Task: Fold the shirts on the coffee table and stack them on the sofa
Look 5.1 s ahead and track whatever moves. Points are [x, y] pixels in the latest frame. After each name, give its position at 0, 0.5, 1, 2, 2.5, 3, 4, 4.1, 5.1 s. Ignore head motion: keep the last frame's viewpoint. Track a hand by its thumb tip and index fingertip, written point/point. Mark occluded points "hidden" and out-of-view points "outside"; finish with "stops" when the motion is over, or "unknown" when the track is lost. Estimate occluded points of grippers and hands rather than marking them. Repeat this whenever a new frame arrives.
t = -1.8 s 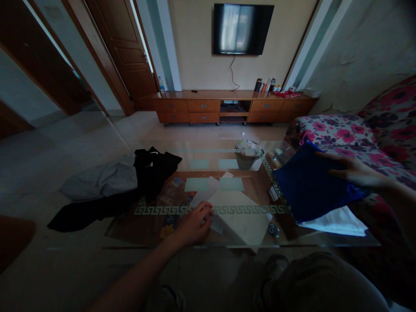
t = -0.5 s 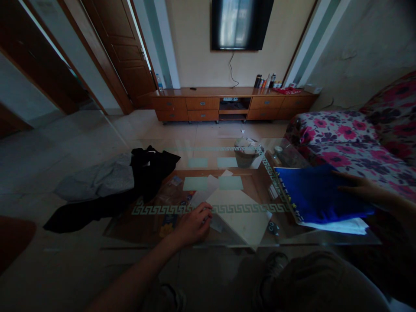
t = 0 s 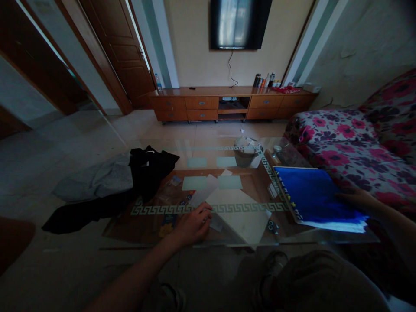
gray T-shirt: [98, 180] [98, 180] [95, 179] [176, 202] [220, 214] [221, 195] [214, 205] stops
left hand: [207, 221]/[213, 221] [192, 202]/[198, 199] [125, 180]/[96, 175] unknown

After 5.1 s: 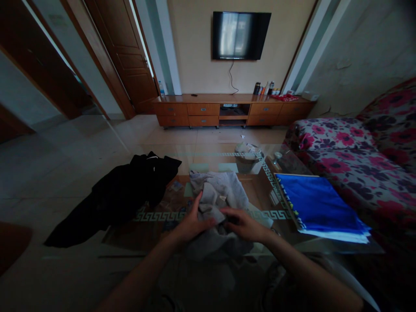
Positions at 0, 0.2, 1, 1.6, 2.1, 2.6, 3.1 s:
gray T-shirt: [218, 215] [219, 217] [215, 223] [214, 228] [222, 235] outside outside
left hand: [213, 218]/[205, 194] [211, 210]/[203, 198] [199, 204]/[191, 218] [203, 208]/[200, 199] [200, 207]/[207, 198] [178, 225]/[192, 203] [156, 207]/[181, 189]
right hand: [225, 227]/[216, 211] [223, 223]/[216, 223] [229, 227]/[215, 213] [228, 231]/[211, 214] [233, 214]/[230, 194] [233, 214]/[229, 180] [227, 289]/[210, 262]

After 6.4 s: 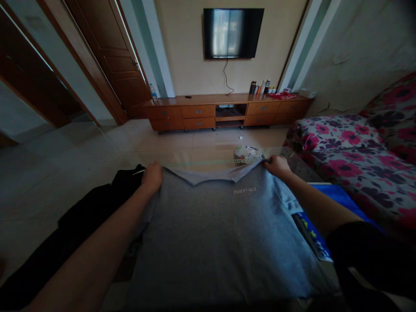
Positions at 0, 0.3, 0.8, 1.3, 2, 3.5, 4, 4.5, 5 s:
gray T-shirt: [221, 243] [219, 239] [219, 234] [219, 230] stops
left hand: [161, 169]/[160, 167] [185, 188]/[185, 189] [190, 185]/[188, 175] [192, 183]/[190, 174] [191, 202]/[192, 194] [154, 242]/[152, 230] [136, 223]/[143, 210] [115, 200]/[123, 200] [142, 204]/[136, 196]
right hand: [265, 163]/[270, 162] [245, 186]/[244, 186] [231, 179]/[232, 168] [232, 177]/[236, 168] [250, 198]/[250, 188] [271, 242]/[271, 225] [261, 231]/[262, 218] stops

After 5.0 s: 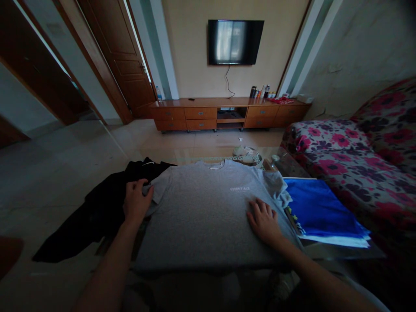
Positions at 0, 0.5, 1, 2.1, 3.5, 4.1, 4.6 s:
gray T-shirt: [214, 214] [215, 215] hidden [214, 215] [219, 217] [226, 217] [223, 220]
left hand: [152, 187]/[147, 181] [148, 197]/[152, 188] unknown
right hand: [249, 213]/[251, 204] [249, 213]/[251, 204] [250, 213]/[251, 204] [250, 213]/[251, 204] [230, 203]/[230, 197] [182, 176]/[185, 178] [179, 174]/[178, 168]

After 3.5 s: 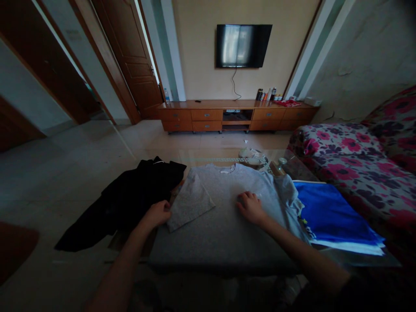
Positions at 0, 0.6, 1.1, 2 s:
left hand: [169, 212]/[170, 210] [172, 213]/[170, 214] [165, 210]/[164, 217] [170, 209]/[169, 210]
right hand: [238, 203]/[238, 197] [191, 176]/[193, 177] [188, 173]/[186, 168] [184, 175]/[182, 176]

